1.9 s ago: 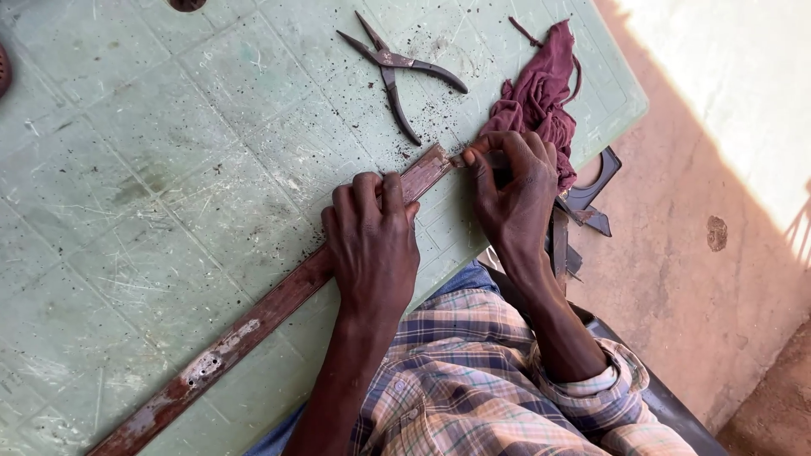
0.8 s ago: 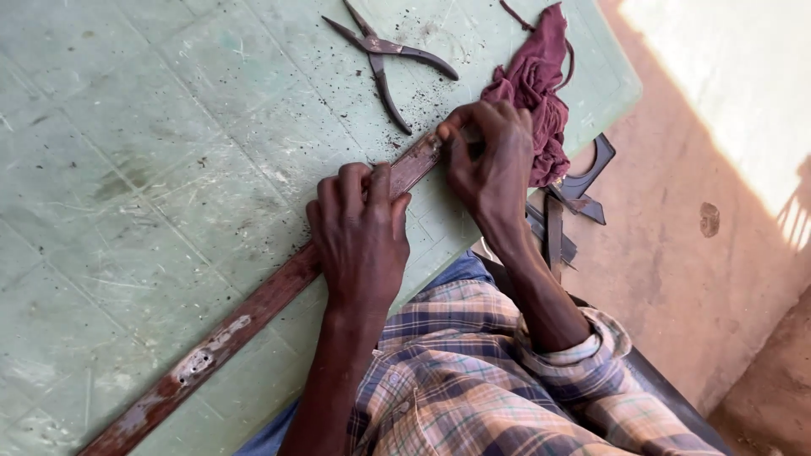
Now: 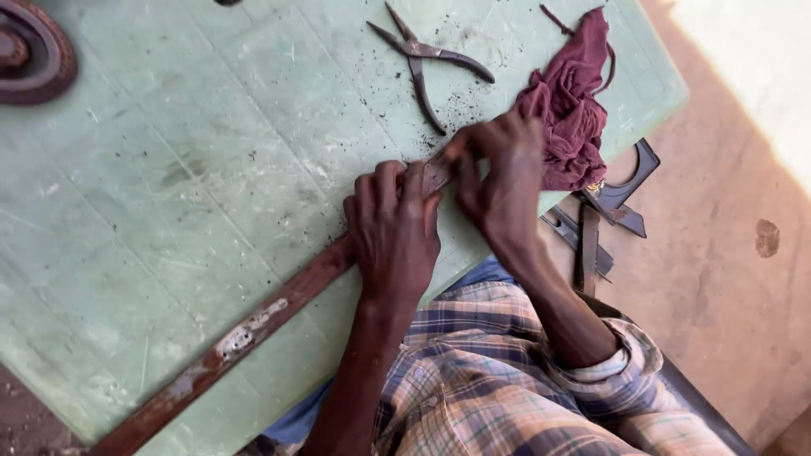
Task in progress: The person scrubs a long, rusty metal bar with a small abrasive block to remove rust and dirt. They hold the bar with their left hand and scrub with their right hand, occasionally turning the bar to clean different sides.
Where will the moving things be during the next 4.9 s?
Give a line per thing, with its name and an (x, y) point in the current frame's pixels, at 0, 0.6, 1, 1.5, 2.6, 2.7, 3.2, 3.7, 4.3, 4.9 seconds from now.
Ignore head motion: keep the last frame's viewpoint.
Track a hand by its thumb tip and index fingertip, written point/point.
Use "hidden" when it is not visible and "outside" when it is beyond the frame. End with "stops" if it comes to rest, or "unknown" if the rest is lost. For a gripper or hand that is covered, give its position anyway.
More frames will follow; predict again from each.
long rusty metal bar: (290, 296) (302, 291) (301, 291) (305, 289) (308, 286) (307, 286) (310, 284) (309, 283) stops
small flat metal scraper: hidden (502, 119) (467, 135) (472, 147) (475, 141) (480, 148) (479, 148) (479, 149) (477, 145) (471, 148)
right hand: (455, 157)/(457, 161) (480, 138)/(491, 118) (466, 127)/(462, 129) (492, 126)/(470, 141) (475, 135)/(470, 135) (478, 146)/(474, 150) (498, 134)/(473, 150) (480, 146)/(469, 152) (475, 142)/(469, 142) (472, 145)/(476, 140)

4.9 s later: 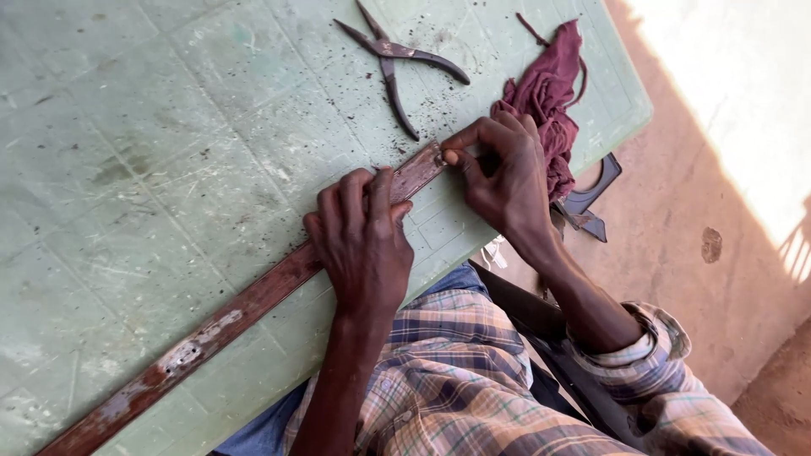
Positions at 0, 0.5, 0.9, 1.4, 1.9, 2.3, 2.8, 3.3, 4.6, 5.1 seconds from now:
right hand: (443, 154)/(447, 148) (447, 141)/(453, 138) (437, 150)/(443, 150) (443, 155)/(441, 162) (409, 174)/(408, 181) (403, 169)/(406, 172) (428, 161)/(412, 163) (441, 140)/(447, 137) (451, 141)/(456, 138) (451, 133)/(457, 133)

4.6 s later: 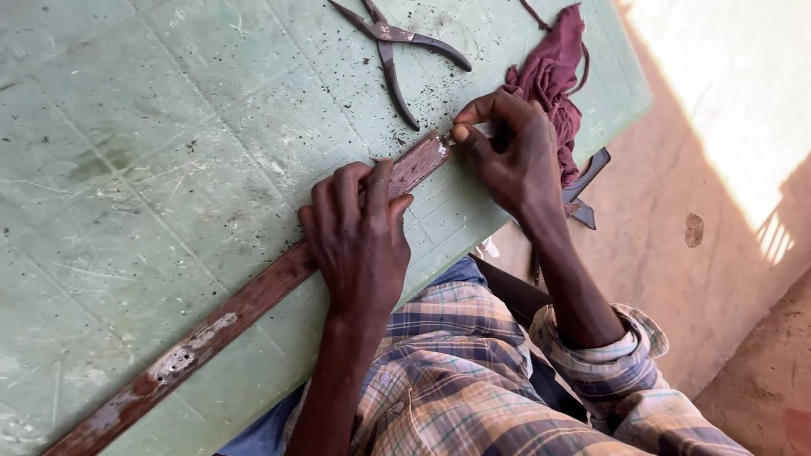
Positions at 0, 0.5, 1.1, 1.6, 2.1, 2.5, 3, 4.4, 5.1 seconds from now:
long rusty metal bar: (251, 301) (252, 302) (253, 303) (250, 305) (249, 307) (249, 306) (252, 306) (267, 291) (248, 303)
small flat metal scraper: (450, 138) (450, 133) hidden hidden (432, 144) hidden hidden hidden (389, 182)
left hand: (414, 191)/(387, 166) (415, 189)/(389, 165) (413, 188)/(392, 164) (414, 193)/(387, 168) (413, 195)/(386, 170) (413, 195)/(387, 170) (414, 195)/(387, 170) (264, 310)/(257, 284) (261, 313)/(248, 286)
right hand: (453, 131)/(458, 128) (453, 123)/(459, 123) (440, 138)/(444, 142) (404, 153)/(413, 157) (436, 135)/(439, 138) (412, 171)/(408, 176) (403, 174)/(410, 176) (426, 156)/(400, 168) (396, 169)/(389, 167)

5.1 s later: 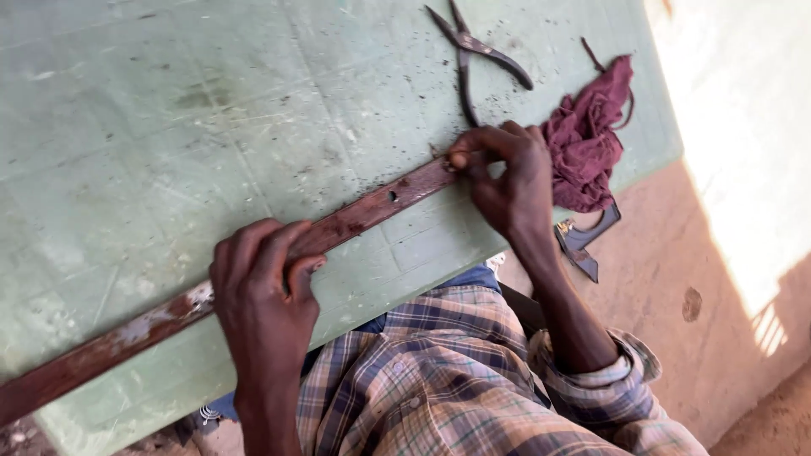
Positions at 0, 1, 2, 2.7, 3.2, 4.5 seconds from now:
long rusty metal bar: (304, 243) (296, 248) (296, 247) (286, 252) (296, 248) (328, 244)
small flat metal scraper: (450, 165) hidden (486, 153) (474, 150) (400, 182) (418, 176)
left hand: (311, 257)/(310, 226) (305, 254)/(297, 214) (301, 253)/(296, 216) (300, 251)/(290, 219) (308, 264)/(292, 216) (307, 267)/(330, 220)
right hand: (459, 154)/(454, 150) (361, 209)/(358, 204) (485, 141)/(488, 149) (472, 141)/(477, 143) (389, 169)/(382, 177) (423, 200)/(423, 199)

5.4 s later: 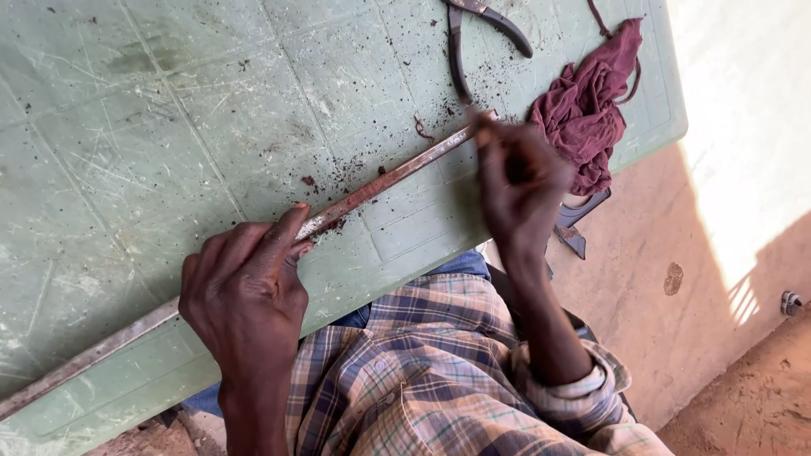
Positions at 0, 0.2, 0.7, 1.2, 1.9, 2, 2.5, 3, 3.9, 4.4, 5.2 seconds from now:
long rusty metal bar: (308, 229) (307, 230) (304, 229) (294, 226) (290, 225) (291, 223) (308, 230) (309, 230) (249, 258) stops
small flat metal scraper: (475, 117) (380, 165) (467, 112) (392, 139) (406, 125) (364, 154) (474, 108) (404, 146) (499, 114) (430, 142) (408, 143)
left hand: (271, 263)/(302, 207) (272, 263)/(301, 209) (277, 268)/(298, 204) (269, 259)/(293, 197) (278, 243)/(292, 192) (277, 249)/(295, 193) (271, 259)/(304, 203) (278, 272)/(305, 205) (378, 183)/(376, 165) stops
right hand: (482, 132)/(476, 126) (390, 194)/(385, 180) (476, 128)/(469, 132) (413, 170)/(397, 177) (428, 155)/(414, 166) (384, 182)/(377, 185) (481, 127)/(471, 137) (424, 176)/(414, 178) (507, 119)/(512, 109) (439, 164)/(434, 176) (426, 158)/(418, 151)

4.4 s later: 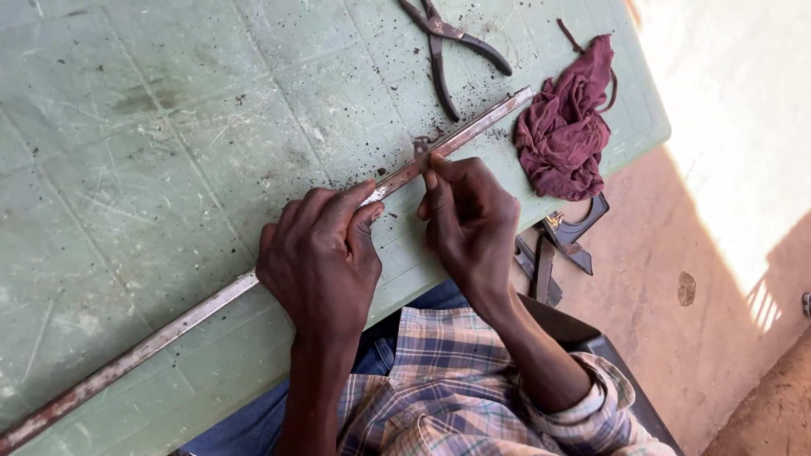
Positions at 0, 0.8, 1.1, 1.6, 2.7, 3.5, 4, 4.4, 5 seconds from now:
long rusty metal bar: (250, 280) (249, 280) (248, 281) (245, 277) (253, 277) (255, 275) (257, 283) (268, 277) (268, 275)
small flat metal scraper: (422, 155) (401, 158) (416, 151) (420, 153) (405, 160) (476, 122) (400, 177) (421, 166) (398, 188)
left hand: (374, 195)/(373, 183) (372, 197)/(372, 184) (372, 196)/(373, 184) (362, 190)/(366, 182) (364, 196)/(369, 187) (376, 197)/(334, 163) (374, 203)/(346, 169) (385, 200)/(361, 184) (373, 198)/(369, 188)
right hand: (432, 174)/(429, 187) (420, 170)/(411, 165) (431, 166)/(419, 158) (438, 168)/(423, 187) (427, 172)/(415, 169) (488, 123)/(478, 119) (412, 187)/(404, 179) (449, 174)/(426, 188) (411, 196)/(400, 196)

